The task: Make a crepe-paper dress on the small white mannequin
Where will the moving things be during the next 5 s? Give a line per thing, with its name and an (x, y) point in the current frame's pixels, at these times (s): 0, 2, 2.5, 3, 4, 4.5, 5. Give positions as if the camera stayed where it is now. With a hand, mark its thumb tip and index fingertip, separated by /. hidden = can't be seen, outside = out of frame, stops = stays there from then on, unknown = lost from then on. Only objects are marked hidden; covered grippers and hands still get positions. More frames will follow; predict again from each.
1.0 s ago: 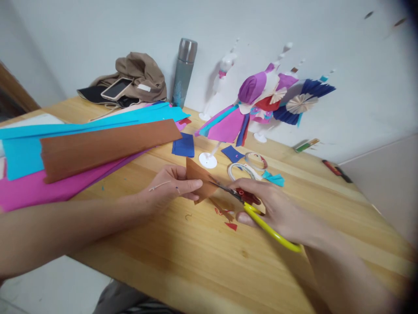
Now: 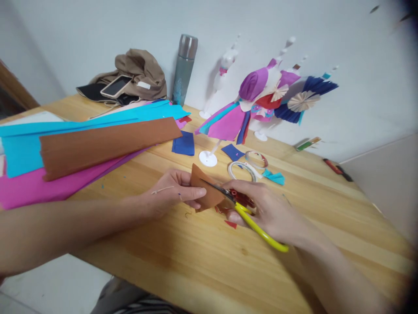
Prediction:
scissors with red and yellow handles: (238, 205) (235, 206) (233, 205) (232, 205) (233, 206) (227, 226) (221, 243)
small brown crepe-paper triangle: (208, 192) (210, 199) (208, 197) (207, 197) (209, 203) (199, 179) (195, 173)
left hand: (212, 194)/(214, 193) (211, 190)/(211, 204) (211, 187)/(210, 202) (210, 187)/(210, 201) (212, 192)/(213, 207) (198, 167)/(198, 181) (192, 161)/(194, 169)
right hand: (219, 212)/(222, 203) (215, 213)/(219, 206) (214, 213)/(219, 207) (211, 213)/(226, 214) (215, 217)/(230, 215) unknown

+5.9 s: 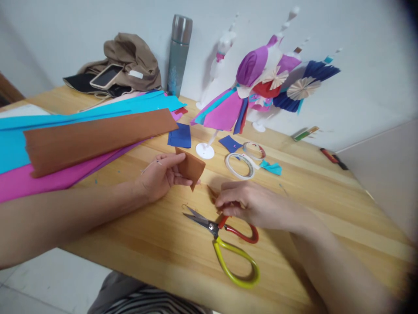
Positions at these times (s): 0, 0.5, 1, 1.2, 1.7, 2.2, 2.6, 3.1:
small brown crepe-paper triangle: (191, 167) (191, 168) (201, 175) (214, 177) (248, 186) (263, 140) (270, 112) (251, 106)
small white mannequin in purple and pink paper dress: (238, 95) (238, 95) (238, 95) (238, 95) (238, 95) (238, 95) (240, 89) (239, 86)
brown paper scraps: (219, 201) (239, 201) (257, 202) stops
left hand: (189, 156)/(192, 166) (189, 156)/(190, 166) (202, 163)/(197, 175) (217, 165)/(215, 178) (214, 167)/(240, 159) (256, 143)/(242, 154) (268, 36)/(243, 77) outside/(236, 53)

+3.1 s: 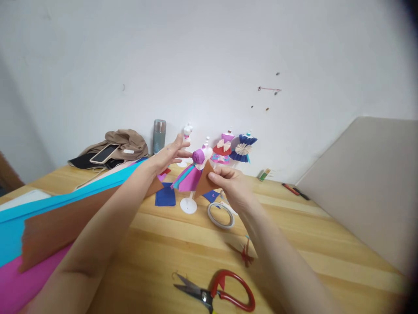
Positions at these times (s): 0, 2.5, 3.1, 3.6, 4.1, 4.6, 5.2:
small brown crepe-paper triangle: (206, 181) hidden (211, 185) stops
small white mannequin in purple and pink paper dress: (196, 170) (201, 166) (203, 165) (202, 161) (201, 160) (203, 164) (205, 162)
right hand: (205, 175)/(209, 178) (207, 164)/(204, 166) (211, 162)/(214, 165) (195, 166)/(195, 174) (201, 161)/(200, 174) (207, 165)/(204, 167) (199, 163)/(206, 171)

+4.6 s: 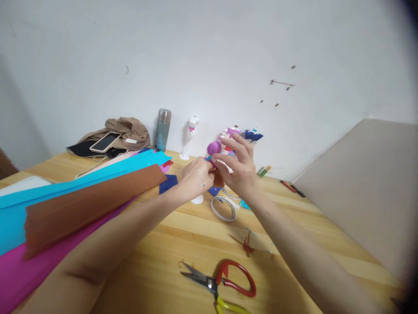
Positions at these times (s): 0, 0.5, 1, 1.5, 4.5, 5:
small brown crepe-paper triangle: (218, 180) (217, 181) (217, 180) (183, 208) (197, 231) (197, 231)
small white mannequin in purple and pink paper dress: (211, 157) (213, 155) (213, 156) (210, 162) (202, 164) (202, 164)
left hand: (209, 174)/(211, 180) (210, 175)/(210, 175) (209, 176)/(206, 180) (183, 204)/(179, 201) unknown
right hand: (217, 159)/(213, 161) (208, 156)/(215, 165) (215, 159)/(215, 165) (214, 159)/(216, 165) (210, 157)/(215, 165) (212, 154)/(218, 162)

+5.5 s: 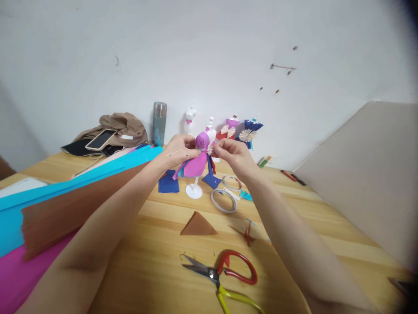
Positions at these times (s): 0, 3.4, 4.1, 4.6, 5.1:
small brown crepe-paper triangle: (197, 225) (209, 168) (213, 171) (222, 170) (219, 176)
small white mannequin in purple and pink paper dress: (200, 156) hidden (201, 158) (205, 159) (209, 159)
right hand: (211, 147)/(215, 154) (215, 173)/(220, 176) (220, 176)/(223, 178) (229, 175)/(234, 179) (225, 179)/(230, 181)

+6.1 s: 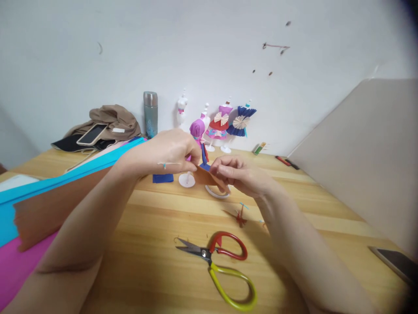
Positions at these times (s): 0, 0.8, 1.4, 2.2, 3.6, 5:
small brown crepe-paper triangle: (208, 178) (214, 152) (214, 163) (204, 171) (200, 155) (201, 156)
left hand: (197, 173)/(195, 175) (198, 149)/(192, 156) (207, 151)/(187, 161) (208, 163)/(198, 166) (198, 120)/(196, 138) (188, 127)/(182, 136)
right hand: (217, 168)/(214, 174) (219, 163)/(218, 153) (219, 161)/(225, 168) (208, 172)/(215, 173) (207, 155)/(211, 159) (207, 157)/(211, 159)

